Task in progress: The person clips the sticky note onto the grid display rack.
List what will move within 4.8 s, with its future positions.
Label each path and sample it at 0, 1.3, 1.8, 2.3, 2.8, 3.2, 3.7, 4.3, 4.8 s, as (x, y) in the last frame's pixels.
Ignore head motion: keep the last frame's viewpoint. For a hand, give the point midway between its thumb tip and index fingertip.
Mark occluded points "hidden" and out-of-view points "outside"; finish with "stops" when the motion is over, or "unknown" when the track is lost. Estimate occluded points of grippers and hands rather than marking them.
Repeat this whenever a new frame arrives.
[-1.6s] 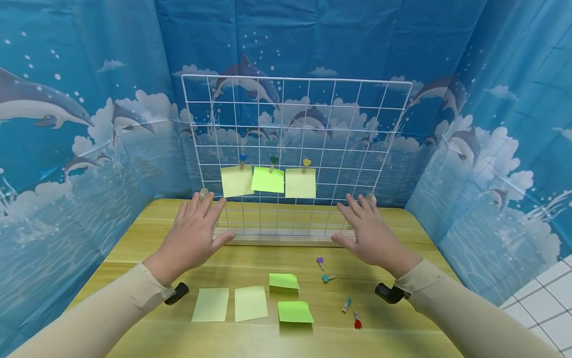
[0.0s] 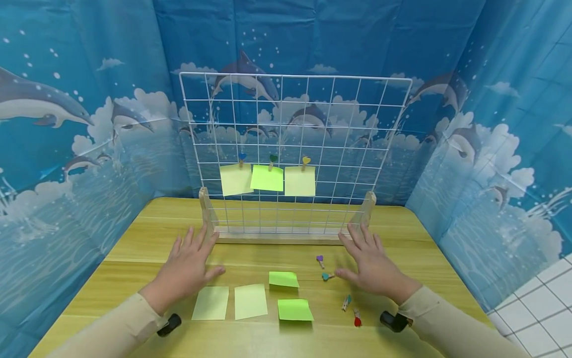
red heart clothespin: (357, 319) (357, 319) (357, 319) (357, 319) (357, 319) (357, 319) (357, 316) (357, 309) (358, 306)
left hand: (230, 249) (220, 279) (217, 288) (216, 292) (215, 295) stops
right hand: (347, 252) (352, 283) (355, 295) (356, 298) (367, 315) (368, 319) (366, 316) (364, 314) (366, 310)

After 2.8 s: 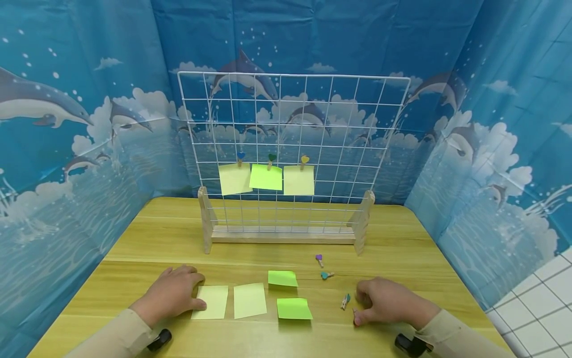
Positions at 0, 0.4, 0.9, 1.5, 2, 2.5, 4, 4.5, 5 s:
pale yellow sticky note: (210, 302) (210, 302) (210, 302) (210, 302) (211, 302) (211, 301) (297, 227) (324, 203) (339, 199)
red heart clothespin: (355, 318) (356, 318) (356, 315) (355, 308) (357, 305) stops
left hand: (214, 294) (214, 297) (213, 299) (212, 297) (213, 296) (213, 288) (294, 219) (323, 192) (337, 187)

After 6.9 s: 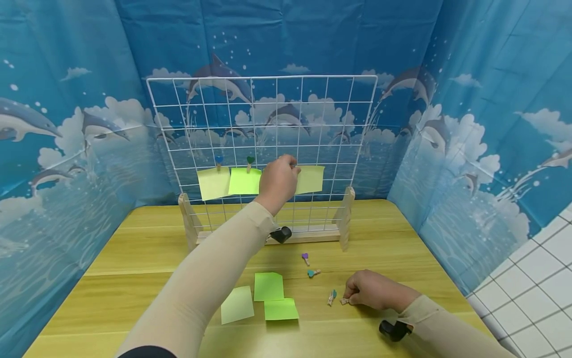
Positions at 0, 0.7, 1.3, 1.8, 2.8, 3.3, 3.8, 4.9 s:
red heart clothespin: (345, 300) (345, 301) (350, 295) (354, 269) (335, 191) (323, 169) (312, 163) (311, 164)
right hand: (356, 302) (356, 302) (360, 297) (363, 272) (348, 190) (335, 170) (325, 164) (323, 163)

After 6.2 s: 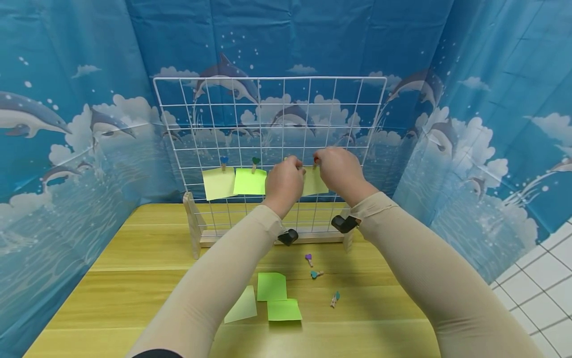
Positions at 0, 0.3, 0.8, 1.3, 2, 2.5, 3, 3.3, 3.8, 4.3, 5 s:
left hand: (312, 168) (312, 168) (312, 167) (313, 166) (317, 172) (312, 209) (280, 227) (267, 231) (256, 236) (251, 242) (248, 250)
right hand: (326, 162) (323, 159) (326, 158) (325, 158) (328, 160) (329, 179) (335, 201) (338, 208) (342, 215) (343, 223) (342, 234)

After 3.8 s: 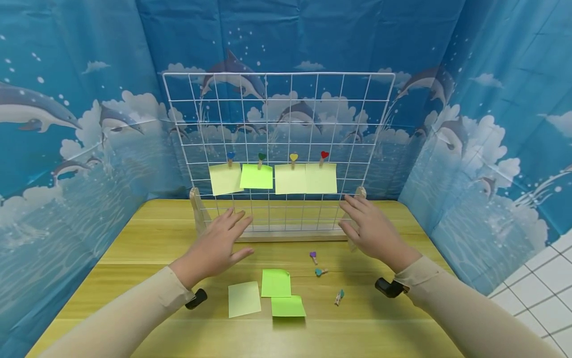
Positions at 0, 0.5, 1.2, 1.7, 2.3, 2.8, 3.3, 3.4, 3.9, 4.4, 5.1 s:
left hand: (262, 233) (257, 238) (253, 246) (252, 252) (251, 260) (252, 268) (251, 277) (251, 279) (249, 287) (248, 294) (247, 295)
right hand: (348, 214) (349, 221) (348, 233) (345, 244) (343, 253) (340, 262) (340, 270) (341, 272) (343, 278) (344, 288) (345, 294)

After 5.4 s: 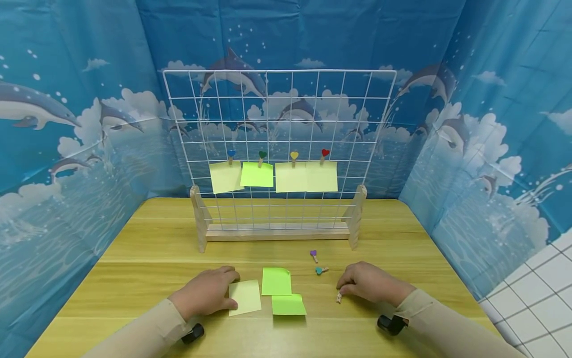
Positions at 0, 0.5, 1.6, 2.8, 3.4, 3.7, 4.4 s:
pale yellow sticky note: (245, 297) (245, 297) (244, 298) (241, 282) (246, 256) (250, 240) (256, 221)
left hand: (247, 292) (243, 293) (243, 297) (240, 269) (244, 245) (249, 231) (258, 211)

